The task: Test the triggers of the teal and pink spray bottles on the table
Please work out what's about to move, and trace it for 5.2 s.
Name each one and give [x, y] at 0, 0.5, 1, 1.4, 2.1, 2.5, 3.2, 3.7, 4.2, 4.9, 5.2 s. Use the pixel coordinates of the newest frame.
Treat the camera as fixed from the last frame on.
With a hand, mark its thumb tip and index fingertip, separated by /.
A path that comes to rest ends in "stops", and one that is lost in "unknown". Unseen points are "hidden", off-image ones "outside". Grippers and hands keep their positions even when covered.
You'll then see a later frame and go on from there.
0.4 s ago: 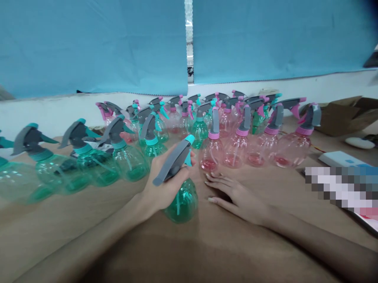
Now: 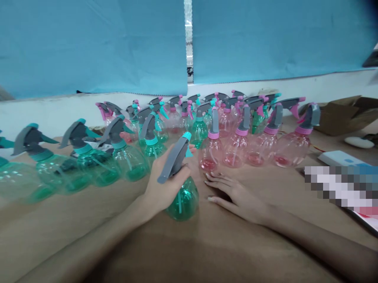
left hand: [188, 166]/[193, 156] [190, 163]/[191, 148] [190, 163]/[191, 151] [190, 163]/[191, 152] [189, 164]/[190, 154] [185, 168]/[184, 167] [189, 165]/[190, 152] [190, 164]/[188, 158] stops

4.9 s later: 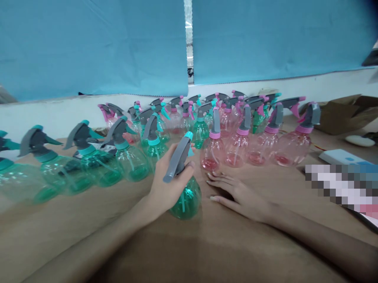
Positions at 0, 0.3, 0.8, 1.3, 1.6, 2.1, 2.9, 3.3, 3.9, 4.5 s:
teal spray bottle: [185, 184] [186, 184] [185, 185] [185, 185] [185, 184] [183, 182] [181, 170] [185, 153] [184, 147] [183, 143]
left hand: [192, 164]/[191, 157] [192, 164]/[191, 156] [189, 166]/[187, 165] [190, 164]/[193, 157] [193, 162]/[193, 149] [194, 162]/[189, 147] [164, 190]/[158, 171] [160, 196]/[163, 184] stops
right hand: [214, 201]/[206, 182] [214, 201]/[206, 182] [214, 201]/[207, 181] [214, 201]/[207, 181] [214, 200]/[207, 181] [213, 202]/[207, 184] [180, 188]/[191, 166] [181, 167]/[195, 149] [180, 161]/[194, 141] [218, 165]/[220, 157]

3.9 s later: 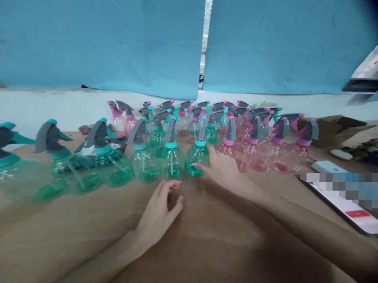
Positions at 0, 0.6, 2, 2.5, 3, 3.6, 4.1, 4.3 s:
pink spray bottle: [228, 149] [228, 149] [225, 186] [214, 191] stops
left hand: [178, 197]/[180, 187] [179, 195]/[182, 187] [250, 168]/[239, 150] [228, 172]/[230, 163] [229, 172]/[227, 172] [227, 173]/[228, 164] [227, 171]/[231, 161] [226, 170]/[234, 158]
right hand: [195, 163]/[207, 145] [234, 169]/[234, 161] [220, 207]/[229, 176] [232, 233]/[219, 181] [235, 215]/[222, 185] unknown

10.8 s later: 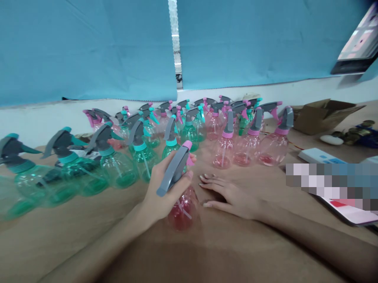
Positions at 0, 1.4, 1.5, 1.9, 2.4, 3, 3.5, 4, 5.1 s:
left hand: [192, 172]/[195, 160] [191, 177]/[189, 178] unknown

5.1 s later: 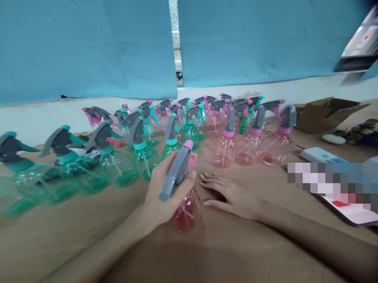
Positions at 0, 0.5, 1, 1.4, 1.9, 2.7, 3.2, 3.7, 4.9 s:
left hand: [196, 173]/[196, 162] [197, 173]/[195, 155] [196, 175]/[197, 156] [196, 174]/[197, 158] [197, 175]/[197, 158] [194, 179]/[196, 177] [195, 178]/[198, 164] [197, 177]/[199, 164] [197, 177]/[200, 161]

